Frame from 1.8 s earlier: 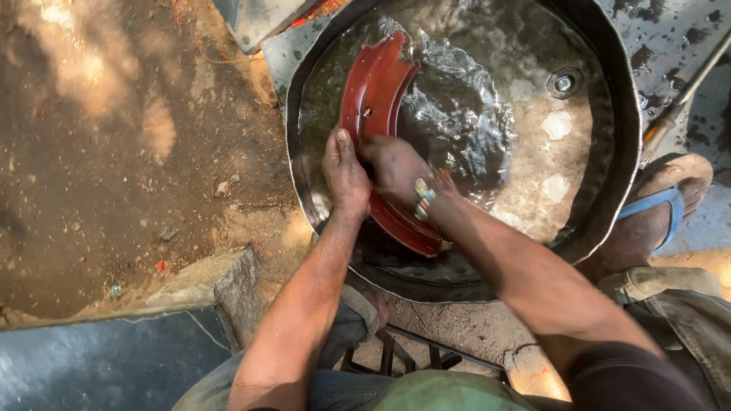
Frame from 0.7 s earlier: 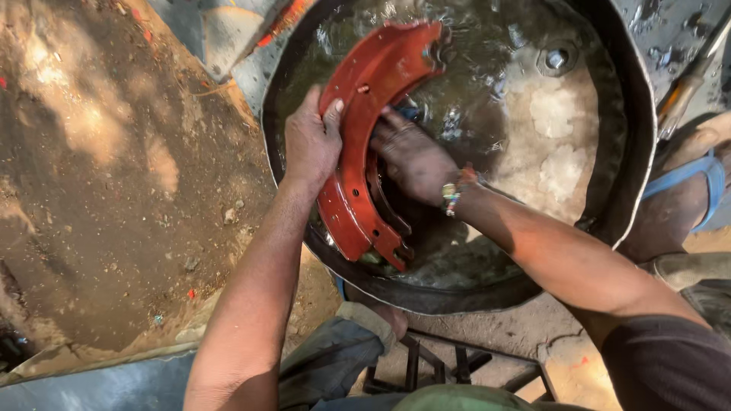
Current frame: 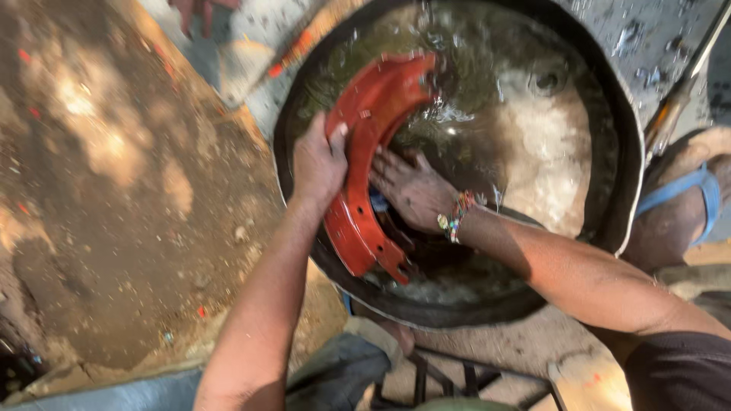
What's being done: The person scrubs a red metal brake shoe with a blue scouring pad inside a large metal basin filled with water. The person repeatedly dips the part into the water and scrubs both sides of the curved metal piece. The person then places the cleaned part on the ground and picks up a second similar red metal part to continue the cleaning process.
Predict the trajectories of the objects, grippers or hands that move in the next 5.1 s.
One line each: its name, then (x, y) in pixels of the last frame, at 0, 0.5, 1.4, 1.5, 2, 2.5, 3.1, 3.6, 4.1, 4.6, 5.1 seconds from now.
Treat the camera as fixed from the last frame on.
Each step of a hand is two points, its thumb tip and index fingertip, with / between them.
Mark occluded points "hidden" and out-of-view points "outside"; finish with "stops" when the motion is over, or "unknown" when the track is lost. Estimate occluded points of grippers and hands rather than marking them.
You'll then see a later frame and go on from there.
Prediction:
red curved metal brake shoe: (359, 154) (365, 151) (355, 150) (357, 160) (367, 148) (397, 169) (425, 155) (433, 188) (435, 191) (443, 174) (445, 174)
blue scouring pad: (379, 203) hidden hidden hidden (407, 211) (428, 224) (424, 222) (449, 183) (447, 197) (432, 253) hidden
left hand: (344, 125)/(334, 118) (349, 118)/(343, 112) (347, 109)/(340, 98) (334, 137)/(311, 115) (359, 224)/(356, 217) (377, 234)/(380, 221) (393, 230)/(402, 222) (391, 254)/(407, 243) (395, 253)/(416, 239) (410, 249)/(427, 242) (405, 240)/(431, 234)
right hand: (389, 198)/(371, 170) (401, 223)/(391, 204) (450, 198)/(427, 184) (452, 180)/(435, 164) (394, 224)/(396, 215) (419, 236)/(423, 219) (415, 236)/(436, 232) (444, 181)/(455, 170) (475, 219)/(466, 197) (433, 249)/(434, 243) (445, 246)/(449, 239)

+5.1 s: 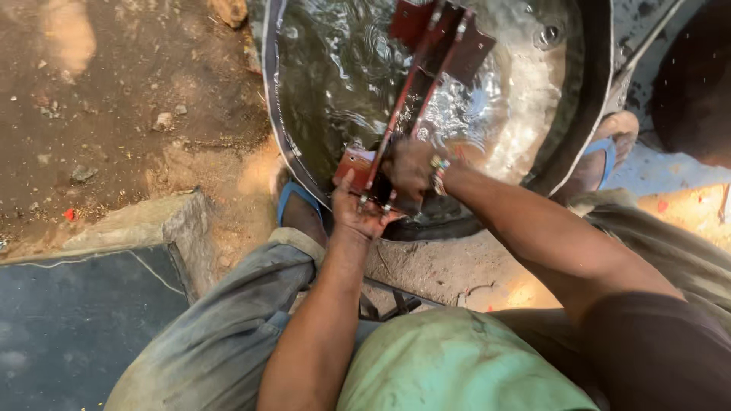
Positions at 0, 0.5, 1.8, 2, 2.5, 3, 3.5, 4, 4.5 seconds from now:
red curved metal brake shoe: (409, 108) (416, 96) (405, 88) (402, 87) (405, 85) (404, 75) (410, 88) (408, 94) (413, 101)
blue scouring pad: hidden hidden (402, 138) (403, 132) (407, 117) (411, 102) (410, 127) hidden hidden
left hand: (350, 167)/(379, 166) (356, 163)/(382, 153) (352, 161)/(377, 160) (355, 158)/(378, 162) (354, 152)/(376, 161) (359, 156)/(379, 165) (355, 161)/(377, 169) stops
right hand: (387, 182)/(390, 179) (393, 198)/(392, 193) (402, 152)/(406, 155) (400, 180)/(404, 182) (398, 185)/(397, 186) (436, 116)/(434, 101) (427, 150)/(414, 146) (421, 159)/(394, 161) (408, 177)/(391, 168)

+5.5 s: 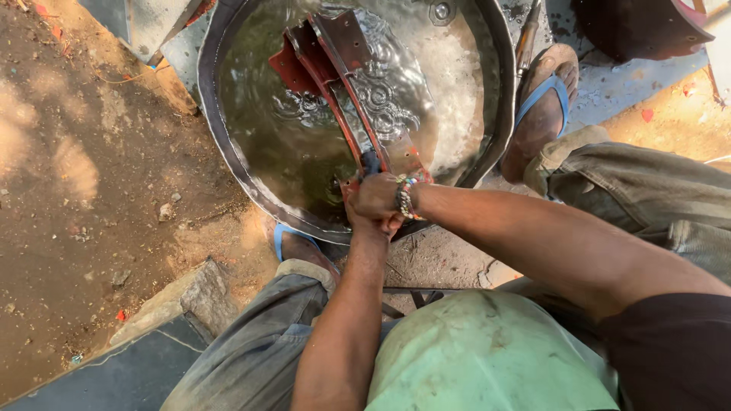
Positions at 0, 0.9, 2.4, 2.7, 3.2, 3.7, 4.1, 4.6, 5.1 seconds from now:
red curved metal brake shoe: (348, 114) (344, 107) (324, 113) (324, 108) (319, 106) (316, 99) (318, 86) (292, 81) (293, 99)
blue scouring pad: (371, 163) (372, 137) (384, 182) (377, 182) (364, 180) (351, 179) (341, 169) (324, 152) (287, 140)
left hand: (350, 179)/(371, 174) (377, 162)/(372, 139) (385, 210)/(383, 201) (362, 149)/(360, 140) (366, 172)/(366, 161) (364, 201)/(362, 202) (366, 196)/(362, 193) (338, 165)/(320, 131) (285, 138)/(280, 126)
right hand: (350, 204)/(370, 210) (405, 157)/(395, 167) (387, 159)/(365, 169) (388, 145)/(366, 164) (392, 141)/(367, 168) (373, 134)/(339, 169) (355, 149)/(335, 174) (323, 88)/(312, 124) (319, 80)/(323, 96)

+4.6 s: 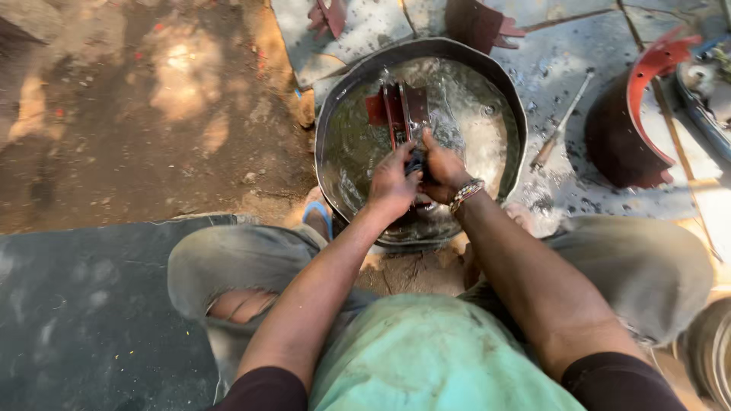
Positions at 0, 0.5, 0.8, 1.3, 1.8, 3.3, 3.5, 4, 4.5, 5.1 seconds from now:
red curved metal brake shoe: (401, 135) (394, 151) (394, 151) (399, 154) (400, 150) (404, 150) (404, 151) (408, 142) (411, 145) (417, 132)
blue scouring pad: (413, 163) (388, 156) (408, 127) (411, 59) (399, 56) (400, 88) (402, 92) (395, 70) (396, 96) (431, 125)
left hand: (420, 175)/(417, 149) (387, 154)/(388, 145) (401, 157)/(410, 145) (407, 77)/(406, 65) (403, 62)/(404, 48) (404, 95)/(405, 88) (404, 96)/(405, 89) (389, 101)/(396, 86) (401, 120)/(400, 109) (427, 118)/(427, 111)
right hand: (429, 127)/(411, 148) (425, 129)/(422, 143) (458, 129)/(452, 134) (404, 156)/(434, 131) (405, 155)/(435, 122) (407, 161)/(431, 126) (405, 164)/(430, 129) (404, 164)/(435, 128) (406, 166)/(438, 127) (418, 131)/(424, 114)

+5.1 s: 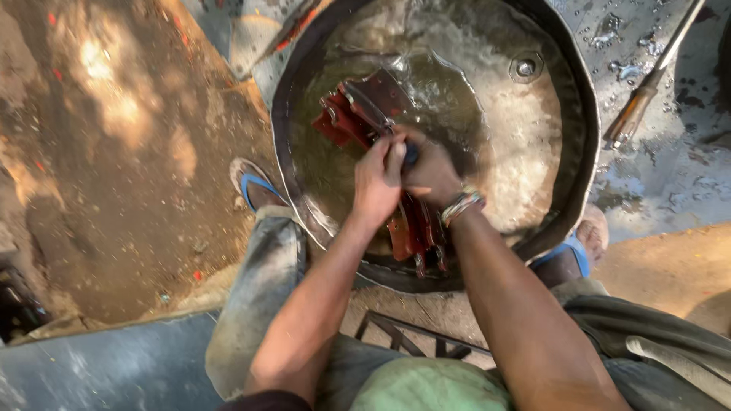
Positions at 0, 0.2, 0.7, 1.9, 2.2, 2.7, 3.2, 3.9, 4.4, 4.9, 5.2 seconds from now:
red curved metal brake shoe: (394, 160) (391, 170) (389, 166) (437, 118) (410, 97) (461, 107) (451, 104) (445, 96) (443, 104) (451, 106) (455, 104)
blue scouring pad: (408, 153) (443, 128) (455, 161) (462, 113) (434, 116) hidden hidden hidden hidden (458, 185) hidden
left hand: (398, 150)/(397, 136) (378, 145)/(370, 132) (402, 152)/(378, 156) (413, 106)/(412, 109) (445, 104)/(430, 83) (466, 174)/(474, 174) (457, 207)/(465, 203) (452, 164)/(453, 164) (365, 166)/(365, 137) (447, 203)/(452, 201) (452, 184)/(449, 189)
right hand: (393, 167)/(396, 132) (440, 137)/(431, 122) (443, 164)/(452, 159) (476, 67)/(459, 91) (457, 84)/(441, 86) (498, 125)/(511, 141) (490, 125)/(493, 137) (488, 113)/(488, 135) (482, 105)/(469, 135) (487, 107)/(478, 133) (487, 107)/(478, 124)

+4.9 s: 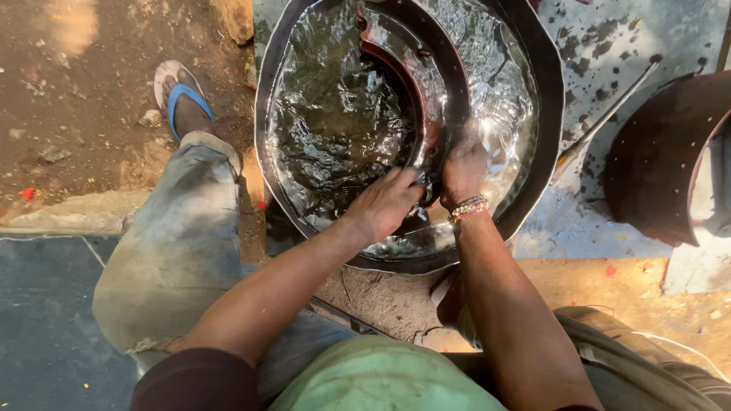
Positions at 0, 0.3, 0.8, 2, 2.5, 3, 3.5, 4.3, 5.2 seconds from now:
red curved metal brake shoe: (440, 108) (442, 108) (434, 115) (431, 118) (434, 116) (412, 116) (388, 117) (396, 112) (400, 117)
blue scouring pad: (420, 183) hidden hidden hidden (464, 189) hidden hidden (369, 191) (406, 174)
left hand: (404, 196)/(407, 195) (411, 179)/(406, 183) (397, 183)/(396, 184) (372, 222)/(371, 218) (411, 210)/(385, 207) (352, 185)/(322, 175) (321, 159)/(340, 159) (308, 160)/(339, 156) (326, 169)/(357, 164)
right hand: (472, 125)/(447, 144) (469, 125)/(450, 137) (454, 138)/(456, 134) (462, 186)/(464, 171) (470, 170)/(456, 171) (394, 179)/(388, 171) (386, 188)/(382, 203) (351, 214)/(355, 199) (400, 174)/(406, 173)

